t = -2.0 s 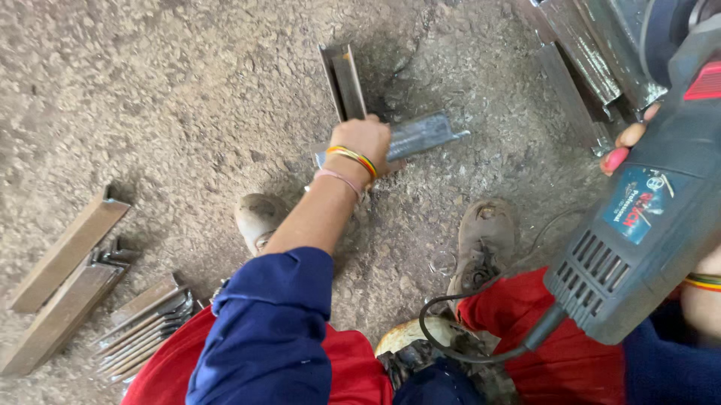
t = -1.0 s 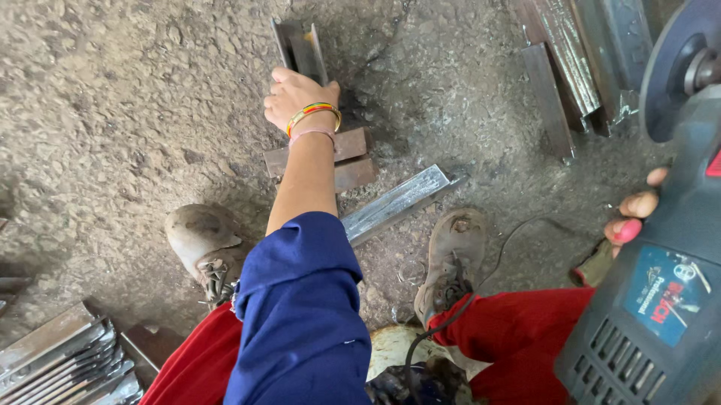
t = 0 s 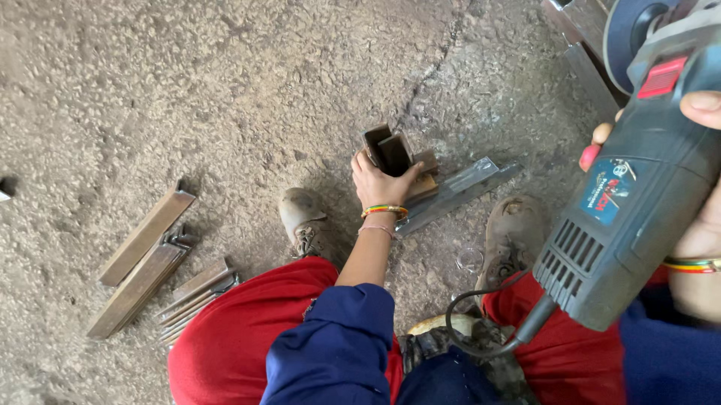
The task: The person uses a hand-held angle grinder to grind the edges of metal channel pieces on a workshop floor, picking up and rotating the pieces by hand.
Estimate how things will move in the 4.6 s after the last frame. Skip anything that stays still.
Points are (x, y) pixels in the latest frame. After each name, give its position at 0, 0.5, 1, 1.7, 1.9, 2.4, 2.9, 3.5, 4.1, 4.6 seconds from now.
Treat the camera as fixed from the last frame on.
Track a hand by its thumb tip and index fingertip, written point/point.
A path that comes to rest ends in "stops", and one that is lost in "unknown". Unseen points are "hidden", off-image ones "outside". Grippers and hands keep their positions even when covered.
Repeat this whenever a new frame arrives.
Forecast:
blue-grey Bosch angle grinder: (648, 163) (657, 165) (706, 212) (702, 251) (712, 218) (671, 171) (664, 176) (649, 180) (626, 154) (641, 160)
grey steel angle piece: (453, 194) (453, 194) (450, 189) (448, 193) (432, 198) (421, 213) (333, 136) (305, 146) (276, 98) (267, 86)
rusty steel holder stand: (397, 163) (387, 155) (381, 165) stops
left hand: (418, 166)/(367, 151) (409, 157)/(365, 144) (448, 213)/(416, 193) (440, 196)/(437, 183) (426, 211)/(419, 192) (409, 223)/(380, 204) (363, 163)/(316, 145) (336, 132)/(318, 136) (337, 116)/(297, 112) (332, 108)/(272, 100)
right hand: (709, 119)/(627, 125) (703, 105)/(640, 119) outside/(700, 127) outside/(700, 138) outside/(711, 123) (696, 99)/(670, 102) (690, 121)/(660, 111) (682, 130)/(652, 117) (652, 117)/(616, 116) (667, 121)/(625, 120)

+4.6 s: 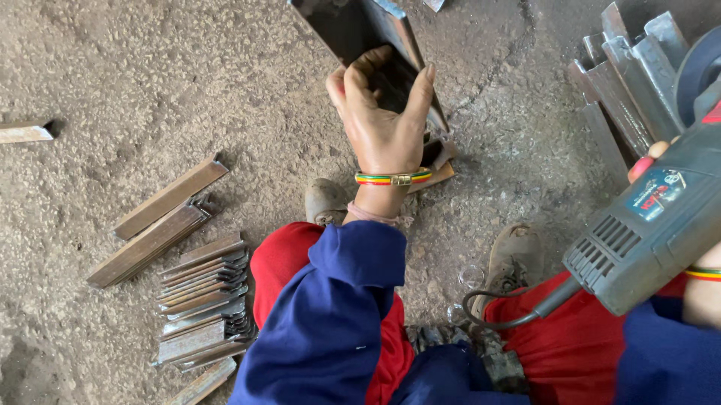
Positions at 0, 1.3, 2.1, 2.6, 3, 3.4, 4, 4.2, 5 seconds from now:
blue-grey Bosch angle grinder: (676, 197) (677, 194) (675, 193) (681, 194) (689, 201) (693, 200) (678, 189) (672, 188) (676, 196)
grey steel angle piece: (383, 51) (446, 83) (464, 125) (451, 97) (456, 91) (455, 102) (454, 118) (456, 126) (449, 105)
left hand: (431, 76)/(385, 61) (440, 113)/(461, 77) (464, 161)/(475, 122) (440, 126)/(465, 90) (440, 114)/(460, 87) (446, 119)/(413, 91) (451, 132)/(433, 102) (454, 142)/(435, 106) (441, 118)/(425, 87)
right hand: (705, 166)/(666, 158) outside/(680, 163) outside/(675, 167) outside/(679, 163) outside/(699, 168) outside/(698, 175) outside/(678, 162) outside/(675, 158) outside/(689, 152)

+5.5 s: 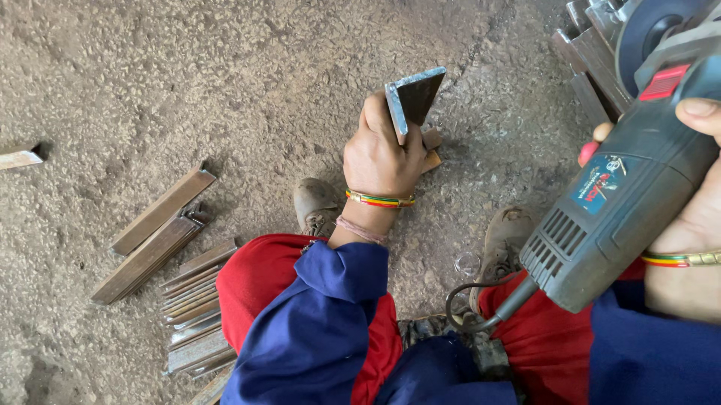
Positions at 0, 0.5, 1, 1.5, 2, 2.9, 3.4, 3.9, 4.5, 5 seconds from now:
blue-grey Bosch angle grinder: (634, 163) (638, 165) (640, 164) (624, 151) (559, 145) (492, 147) (489, 139) (494, 137) (491, 147) (492, 145)
grey steel angle piece: (412, 106) (407, 107) (403, 115) (418, 128) (400, 138) stops
left hand: (407, 120)/(386, 91) (401, 120)/(377, 91) (402, 123)/(380, 107) (432, 140)/(381, 111) (513, 206)/(477, 185) (489, 172)/(515, 170) (493, 158)/(522, 163) (492, 160)/(527, 155) (492, 169)/(524, 158) (499, 168)/(532, 164)
right hand: (694, 116)/(642, 120) (704, 113)/(648, 120) (695, 113)/(644, 107) (670, 97)/(614, 100) (543, 127)/(525, 120) (466, 142)/(469, 140) (462, 142)/(469, 142) (458, 140)/(456, 130) (455, 150)/(458, 139) (460, 152)/(459, 139)

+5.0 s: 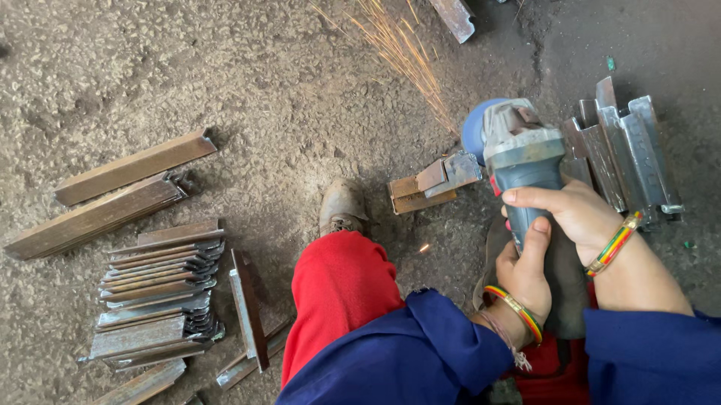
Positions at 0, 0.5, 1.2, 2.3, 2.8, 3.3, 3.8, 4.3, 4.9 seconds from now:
blue-grey Bosch angle grinder: (533, 200) (542, 193) (546, 193) (547, 191) (536, 193) (531, 191) (540, 182) (529, 190) (530, 177)
left hand: (539, 221)/(550, 226) (538, 215)/(549, 228) (540, 216)/(549, 230) (541, 215)/(549, 228) (538, 213)/(546, 228) (534, 207)/(547, 221) (533, 203)/(545, 218) (533, 208)/(543, 217) (527, 196)/(536, 209)
right hand: (512, 197)/(503, 187) (520, 185)/(516, 184) (522, 185)/(517, 185) (525, 182)/(520, 184) (513, 189)/(507, 183) (511, 183)/(502, 180) (518, 173)/(512, 178) (509, 186)/(503, 183) (509, 169)/(507, 176)

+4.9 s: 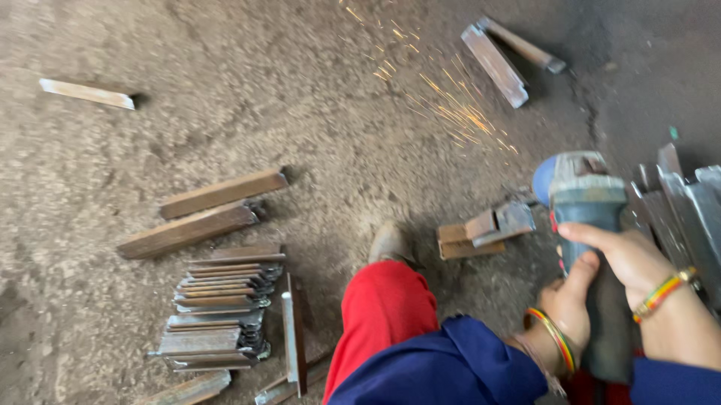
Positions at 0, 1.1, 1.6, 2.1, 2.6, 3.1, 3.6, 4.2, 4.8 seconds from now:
blue-grey Bosch angle grinder: (590, 242) (558, 221) (554, 231) (574, 241) (582, 235) (575, 238) (584, 239) (581, 243) (587, 243)
left hand: (586, 260)/(597, 276) (558, 246)/(561, 248) (557, 251)/(560, 247) (573, 253)/(587, 267) (579, 249)/(590, 272) (577, 250)/(579, 270) (583, 249)/(585, 269) (587, 256)/(585, 271) (591, 261)/(589, 271)
right hand: (568, 232)/(566, 239) (542, 218)/(541, 237) (539, 232)/(538, 238) (555, 228)/(550, 232) (559, 222)/(556, 224) (556, 226)/(552, 226) (565, 222)/(559, 224) (565, 227)/(558, 230) (568, 231)/(561, 232)

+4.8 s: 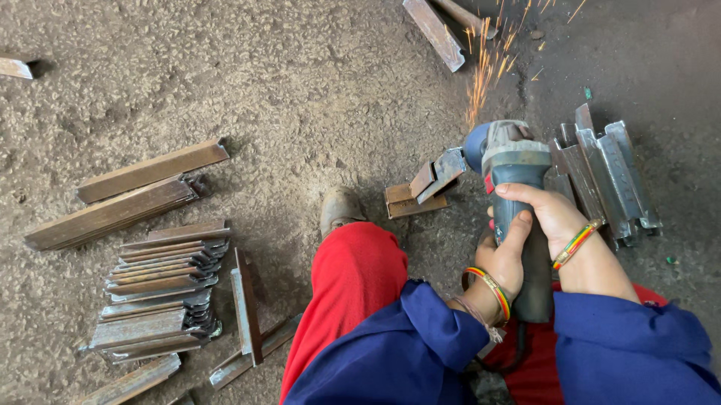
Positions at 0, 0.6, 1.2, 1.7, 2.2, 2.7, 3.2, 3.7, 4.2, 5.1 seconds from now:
blue-grey Bosch angle grinder: (520, 200) (525, 201) (522, 202) (529, 198) (523, 203) (524, 203) (526, 199) (516, 200) (508, 197) (509, 191)
left hand: (525, 216)/(524, 226) (527, 217)/(526, 226) (524, 218)/(524, 228) (532, 216)/(528, 231) (531, 222)/(530, 233) (528, 219)/(529, 232) (525, 218)/(530, 226) (519, 219)/(525, 228) (509, 215)/(523, 226) (507, 208)/(522, 225)
right hand: (504, 190)/(498, 192) (508, 191)/(502, 194) (504, 194)/(499, 195) (513, 189)/(507, 193) (508, 195)/(503, 198) (509, 195)/(503, 199) (509, 191)/(503, 194) (500, 194)/(496, 200) (489, 191)/(486, 192) (490, 183)/(485, 186)

